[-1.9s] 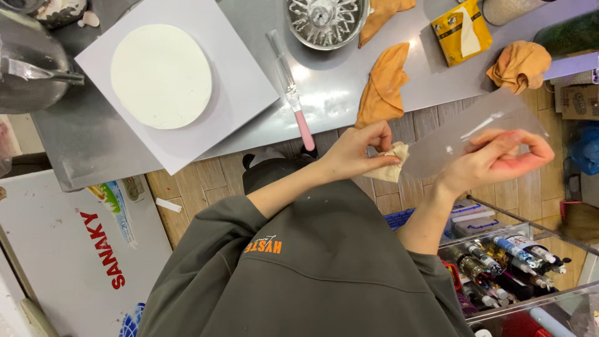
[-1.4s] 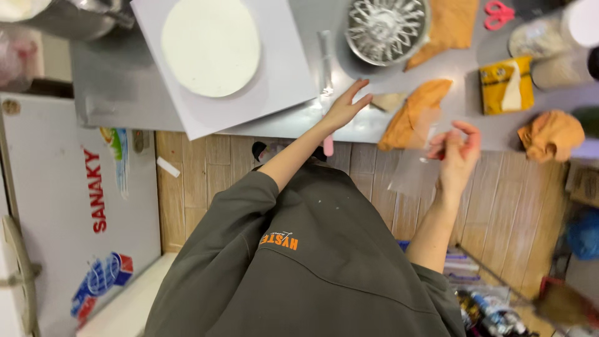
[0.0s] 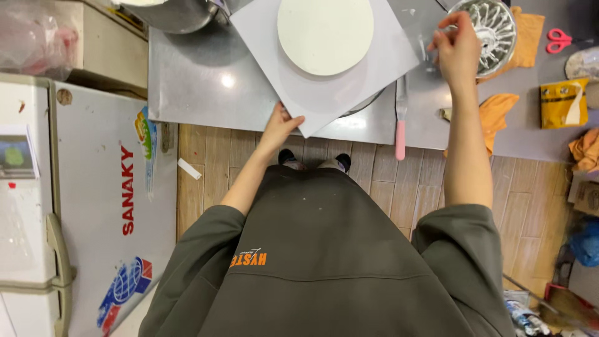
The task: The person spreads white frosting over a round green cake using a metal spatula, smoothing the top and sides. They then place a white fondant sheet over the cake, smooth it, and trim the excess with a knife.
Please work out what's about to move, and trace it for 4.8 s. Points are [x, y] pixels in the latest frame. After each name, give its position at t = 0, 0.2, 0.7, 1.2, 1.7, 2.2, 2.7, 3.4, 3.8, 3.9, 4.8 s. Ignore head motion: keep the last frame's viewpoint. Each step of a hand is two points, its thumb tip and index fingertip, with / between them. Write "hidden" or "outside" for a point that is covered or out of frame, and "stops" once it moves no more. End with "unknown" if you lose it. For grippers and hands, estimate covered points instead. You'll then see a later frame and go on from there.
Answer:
clear plastic smoothing sheet: [431, 51] [417, 56] [410, 77] [362, 123] [504, 131] [502, 138] stops
left hand: [303, 117]/[292, 101] [284, 105]/[267, 81] [261, 88]/[254, 69] [255, 86]/[253, 72] [283, 129]/[291, 129] [317, 105]/[333, 102] [313, 123]/[308, 108] [183, 249]/[190, 238] [157, 242]/[166, 233] [147, 243]/[158, 233] [74, 310]/[79, 304]
right hand: [437, 36]/[442, 28] [426, 42]/[426, 33] [408, 75]/[410, 69] [374, 118]/[372, 104] [501, 134]/[509, 134] [456, 139]/[467, 132] [371, 159]/[367, 150] [217, 241]/[189, 253] [151, 232]/[128, 241] [122, 230]/[103, 235] outside

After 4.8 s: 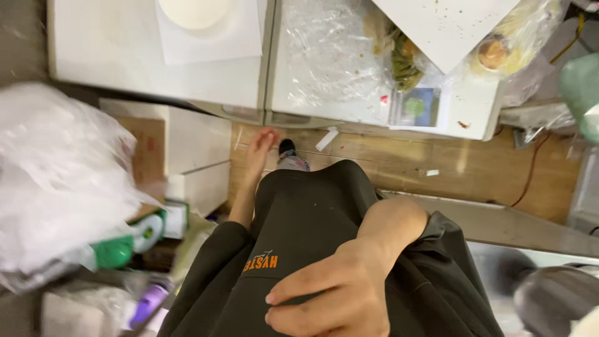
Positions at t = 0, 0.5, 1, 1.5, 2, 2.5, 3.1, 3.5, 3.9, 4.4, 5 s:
small white frosted cake on square board: [194, 6] [194, 6] [194, 6] [237, 23] [238, 43] [240, 13] [275, 9] stops
left hand: [269, 137]/[273, 132] [183, 58]/[173, 51] [214, 57]/[201, 53] [210, 77]/[213, 74] [223, 100]/[227, 91] [227, 71]/[234, 64] [395, 229]/[393, 224] outside outside outside outside
right hand: [301, 321]/[318, 314] [260, 75]/[255, 57] [280, 63]/[287, 53] [285, 87]/[288, 87] [294, 124]/[294, 114] [340, 171]/[344, 162] [384, 293]/[389, 285] outside outside outside outside

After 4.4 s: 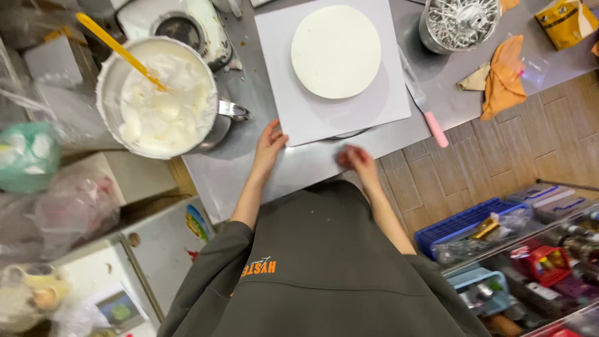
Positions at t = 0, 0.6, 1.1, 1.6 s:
left hand: [284, 137]/[279, 121] [293, 116]/[279, 107] [339, 118]/[306, 101] [322, 117]/[306, 93]
right hand: [351, 153]/[346, 147] [388, 116]/[381, 117] [399, 111]/[386, 110] [405, 102]/[393, 102]

